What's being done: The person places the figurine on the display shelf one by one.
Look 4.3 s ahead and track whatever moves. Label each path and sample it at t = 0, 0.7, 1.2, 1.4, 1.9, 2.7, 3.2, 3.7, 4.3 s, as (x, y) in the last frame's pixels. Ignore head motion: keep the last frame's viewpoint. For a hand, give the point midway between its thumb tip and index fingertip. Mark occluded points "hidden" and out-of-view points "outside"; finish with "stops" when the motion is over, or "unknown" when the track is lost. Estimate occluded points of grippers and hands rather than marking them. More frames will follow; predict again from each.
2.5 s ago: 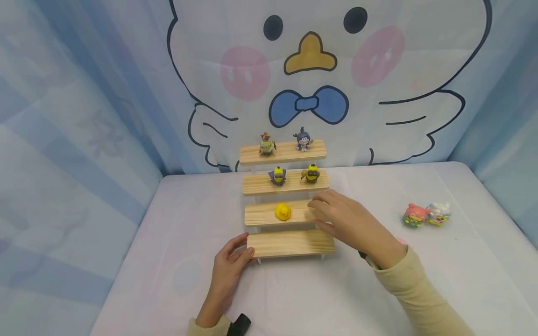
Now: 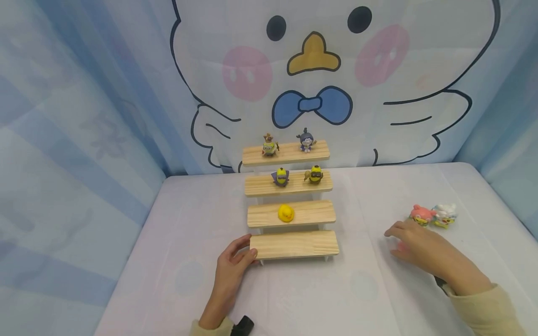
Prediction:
pink pig figurine: (402, 248) (406, 251) (407, 251) (407, 251) (399, 245) (383, 236) (366, 232) (351, 227) (341, 220)
right hand: (388, 245) (400, 252) (399, 253) (399, 254) (392, 246) (374, 238) (358, 234) (344, 229) (334, 221)

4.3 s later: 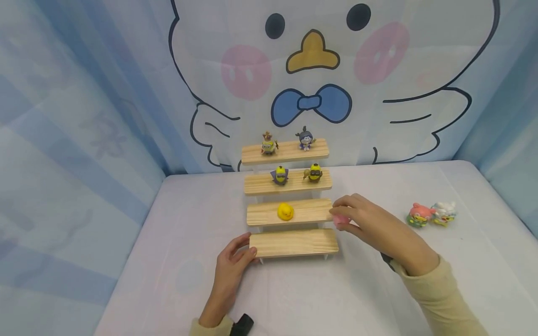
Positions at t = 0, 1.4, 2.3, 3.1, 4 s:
pink pig figurine: (340, 218) (321, 209) stops
right hand: (333, 220) (315, 209) (320, 210) (339, 213) (365, 217)

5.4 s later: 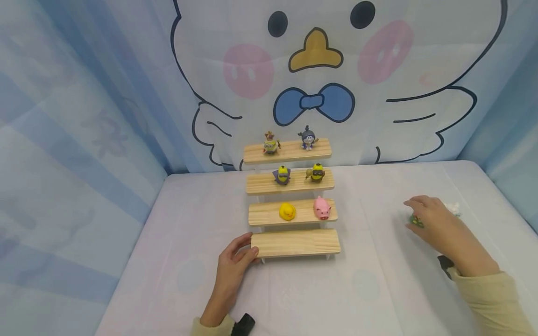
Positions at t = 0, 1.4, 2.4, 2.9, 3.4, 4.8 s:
green figurine with coral-pink hat: (418, 219) (419, 217) (401, 212) (385, 211) (371, 214) (326, 232)
right hand: (404, 215) (417, 211) (403, 207) (388, 205) (373, 209) (328, 226)

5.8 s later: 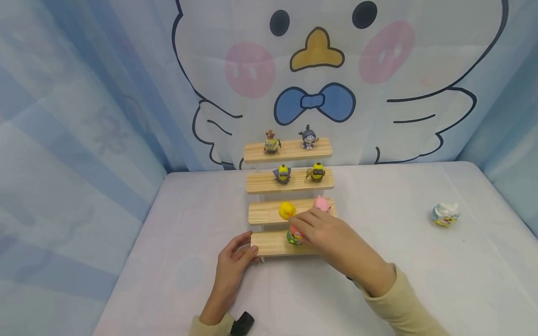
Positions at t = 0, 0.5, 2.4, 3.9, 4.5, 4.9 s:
right hand: (296, 230) (288, 233) (291, 230) (352, 221) (369, 221) (383, 220)

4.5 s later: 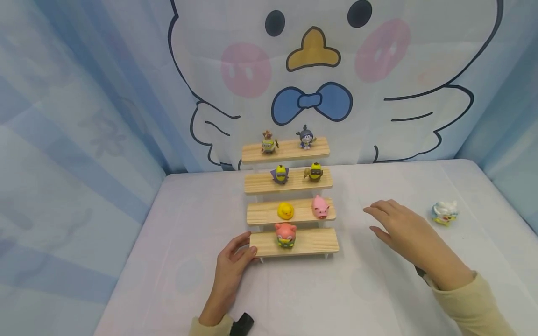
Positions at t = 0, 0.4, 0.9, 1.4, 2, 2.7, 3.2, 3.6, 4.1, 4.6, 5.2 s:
blue and yellow figurine with white hat: (445, 213) (445, 213) (445, 213) (445, 213) (445, 213) (444, 212) (441, 212) (443, 212) (443, 213) (441, 214) (425, 211)
right hand: (368, 220) (381, 219) (398, 219) (410, 217) (428, 212) (438, 209) (439, 211) (438, 210) (438, 211) (435, 212) (420, 211)

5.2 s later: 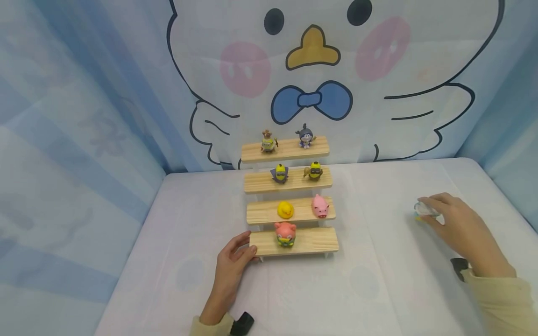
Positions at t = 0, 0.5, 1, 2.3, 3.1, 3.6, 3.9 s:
blue and yellow figurine with white hat: (425, 210) (416, 207) (402, 209) (359, 222) (337, 233) (325, 235) (322, 234)
right hand: (421, 210) (412, 208) (399, 211) (356, 224) (336, 233) (323, 233) (320, 230)

